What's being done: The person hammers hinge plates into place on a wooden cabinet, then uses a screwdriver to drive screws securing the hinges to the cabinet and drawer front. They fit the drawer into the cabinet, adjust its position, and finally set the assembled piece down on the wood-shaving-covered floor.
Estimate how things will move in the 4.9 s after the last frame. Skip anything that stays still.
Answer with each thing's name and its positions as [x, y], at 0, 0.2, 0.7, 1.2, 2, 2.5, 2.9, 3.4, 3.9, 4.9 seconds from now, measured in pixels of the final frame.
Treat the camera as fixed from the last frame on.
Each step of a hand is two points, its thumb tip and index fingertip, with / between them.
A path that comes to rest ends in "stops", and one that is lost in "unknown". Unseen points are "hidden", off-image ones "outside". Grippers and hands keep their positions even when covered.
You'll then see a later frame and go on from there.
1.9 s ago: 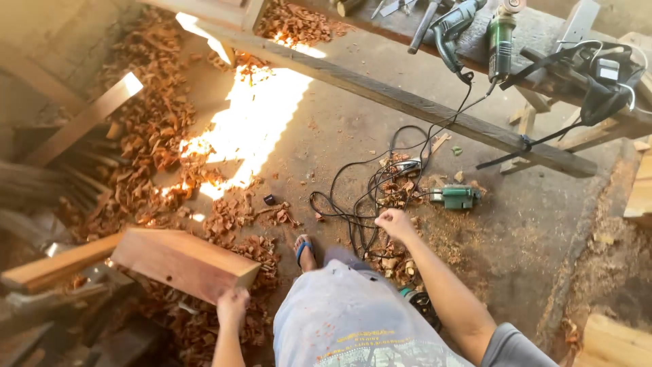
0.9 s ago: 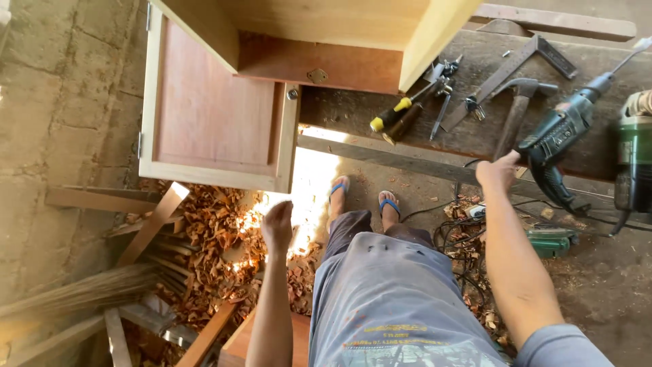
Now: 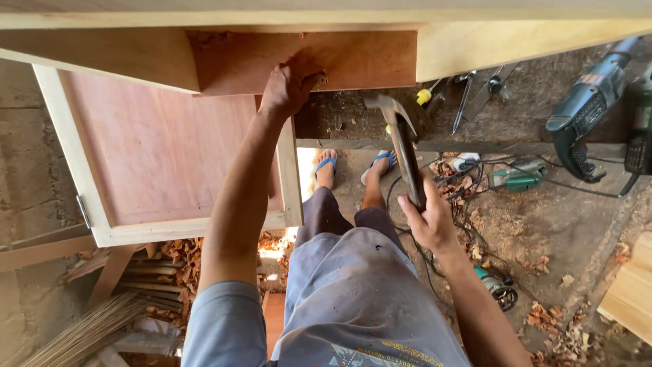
claw hammer: [401, 143] [389, 118] [362, 112] [359, 109] [355, 109] [355, 111] [359, 109] [376, 107] stops
left hand: [322, 76]/[319, 66] [325, 76]/[326, 64] [323, 74]/[325, 64] [320, 71]/[326, 63] [320, 68]/[328, 62] [318, 72]/[325, 64] [321, 73]/[324, 67] [323, 72]/[321, 69] [313, 80]/[324, 73] [295, 75]/[300, 70]
right hand: [403, 198]/[415, 172] [389, 179]/[411, 141] [369, 170]/[388, 131] [364, 167]/[382, 132] [363, 167]/[380, 130] [364, 169]/[379, 131] [368, 165]/[386, 126] [376, 160]/[395, 123] stops

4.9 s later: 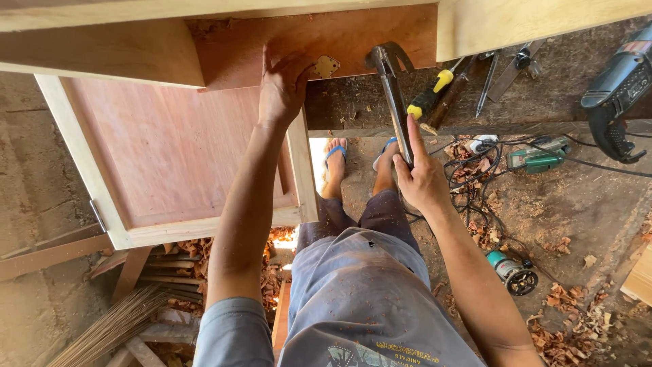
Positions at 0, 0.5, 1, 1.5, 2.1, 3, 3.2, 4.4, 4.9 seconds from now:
claw hammer: [394, 99] [368, 100] [352, 102] [352, 101] [402, 142] [571, 81] [556, 85] stops
left hand: [307, 68]/[312, 61] [309, 65]/[312, 62] [311, 67]/[314, 60] [309, 67]/[313, 59] [318, 59]/[322, 50] [308, 66]/[308, 66] [304, 65]/[302, 60] [496, 100]/[488, 89] [500, 131]/[498, 116]
right hand: [396, 157]/[415, 114] [379, 165]/[397, 122] [370, 162]/[381, 120] [372, 167]/[382, 125] [409, 199]/[418, 176] [540, 122]/[541, 115] [533, 122]/[539, 131] [538, 52]/[537, 51] [491, 129]/[484, 129]

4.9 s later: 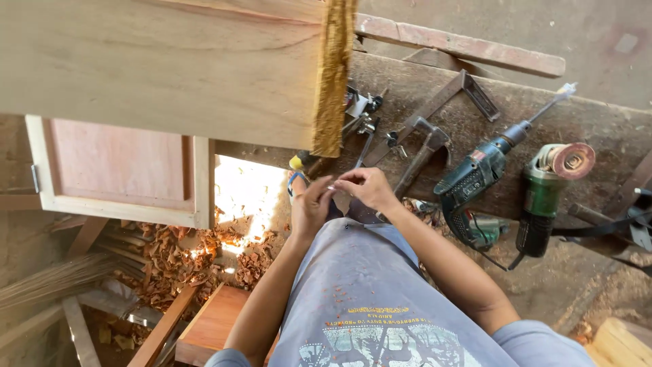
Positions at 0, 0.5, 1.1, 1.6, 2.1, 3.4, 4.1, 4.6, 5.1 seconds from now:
yellow and black screwdriver: [300, 161] [312, 144] [208, 176] [185, 181] [171, 158] [179, 118] [171, 109] [171, 110] [190, 104]
left hand: [334, 191]/[334, 178] [255, 187]/[254, 184] [223, 175]/[218, 168] [212, 175]/[207, 168] [208, 142]/[206, 136] [211, 114]/[207, 105] [212, 111]/[213, 106] [215, 111]/[214, 106] [242, 157]/[245, 137]
right hand: [338, 188]/[337, 187] [298, 161]/[293, 148] [207, 183]/[214, 159] [187, 187]/[188, 160] [175, 166]/[175, 141] [175, 125]/[185, 106] [177, 124]/[174, 91] [176, 115]/[172, 92] [186, 120]/[206, 97]

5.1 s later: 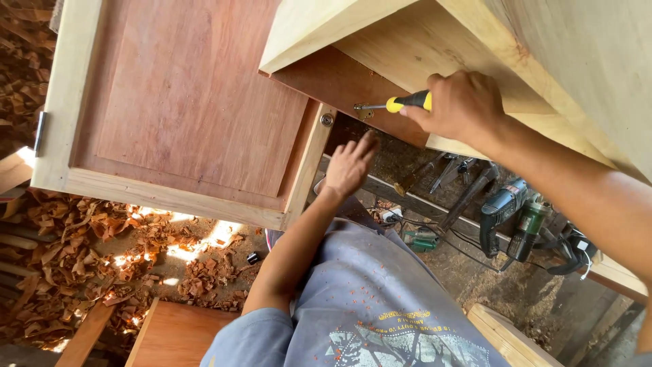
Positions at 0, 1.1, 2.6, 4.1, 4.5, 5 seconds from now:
yellow and black screwdriver: [402, 103] [403, 105] [404, 109] [408, 108] [404, 109] [396, 114]
left hand: [365, 160]/[378, 140] [364, 147]/[375, 120] [367, 110]/[355, 113] stops
right hand: [406, 120]/[440, 105] [405, 119]/[426, 94] [408, 118]/[432, 111] [413, 114]/[437, 97] [406, 122]/[431, 100] [416, 124]/[418, 100]

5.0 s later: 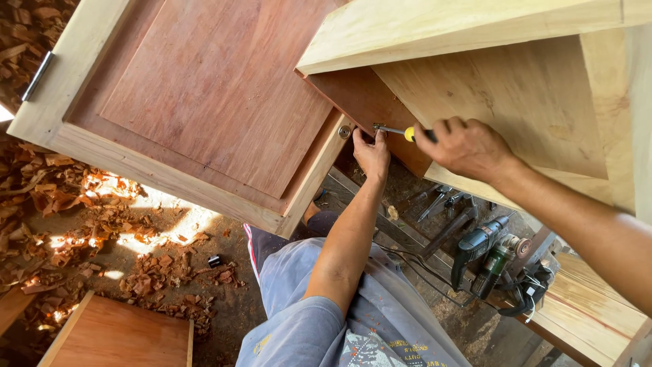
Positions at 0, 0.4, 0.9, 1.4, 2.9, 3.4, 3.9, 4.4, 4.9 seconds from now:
yellow and black screwdriver: [416, 134] [415, 132] [417, 132] [420, 132] [416, 134] [416, 135] [415, 139] [427, 134] [451, 236]
left hand: [381, 130]/[368, 128] [380, 129]/[367, 127] [381, 129]/[368, 127] [382, 128]/[369, 126] [381, 130]/[367, 126] [381, 129]/[367, 126] [381, 130]/[367, 126] [384, 127]/[369, 123] [375, 156]/[369, 149]
right hand: [433, 147]/[440, 124] [431, 143]/[434, 120] [430, 142]/[430, 122] [426, 141]/[434, 123] [435, 149]/[428, 121] [427, 152]/[426, 123] [434, 152]/[426, 130] [438, 153]/[438, 131] [451, 255]/[460, 244]

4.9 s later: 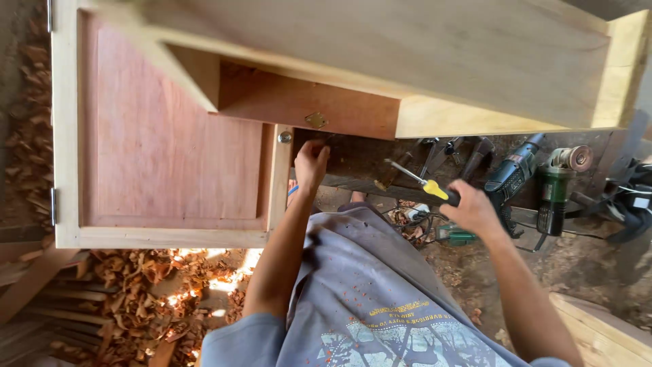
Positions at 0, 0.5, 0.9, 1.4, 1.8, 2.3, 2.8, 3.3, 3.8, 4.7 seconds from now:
yellow and black screwdriver: [436, 190] [479, 179] [497, 163] [482, 117] [457, 108] [453, 95] [490, 91] [517, 109] [518, 140] [426, 205]
small black and white cardboard box: hidden [447, 106] [447, 106] [447, 106] [447, 106] [443, 102] [471, 103] [517, 115] [529, 119] hidden
left hand: [326, 147]/[320, 143] [425, 168]/[416, 169] [414, 157]/[399, 164] [424, 143]/[414, 141] [425, 153]/[412, 151] [430, 177]/[419, 174] [430, 123]/[424, 110] [417, 107]/[416, 101] [433, 122]/[434, 119] [362, 177]/[367, 176]
right hand: [443, 209]/[451, 193] [472, 191]/[478, 189] [493, 172]/[497, 168] [480, 126]/[488, 118] [452, 121]/[463, 108] [441, 111]/[448, 100] [479, 101]/[479, 100] [508, 122]/[527, 108] [521, 150]/[522, 140] [435, 219]/[436, 201]

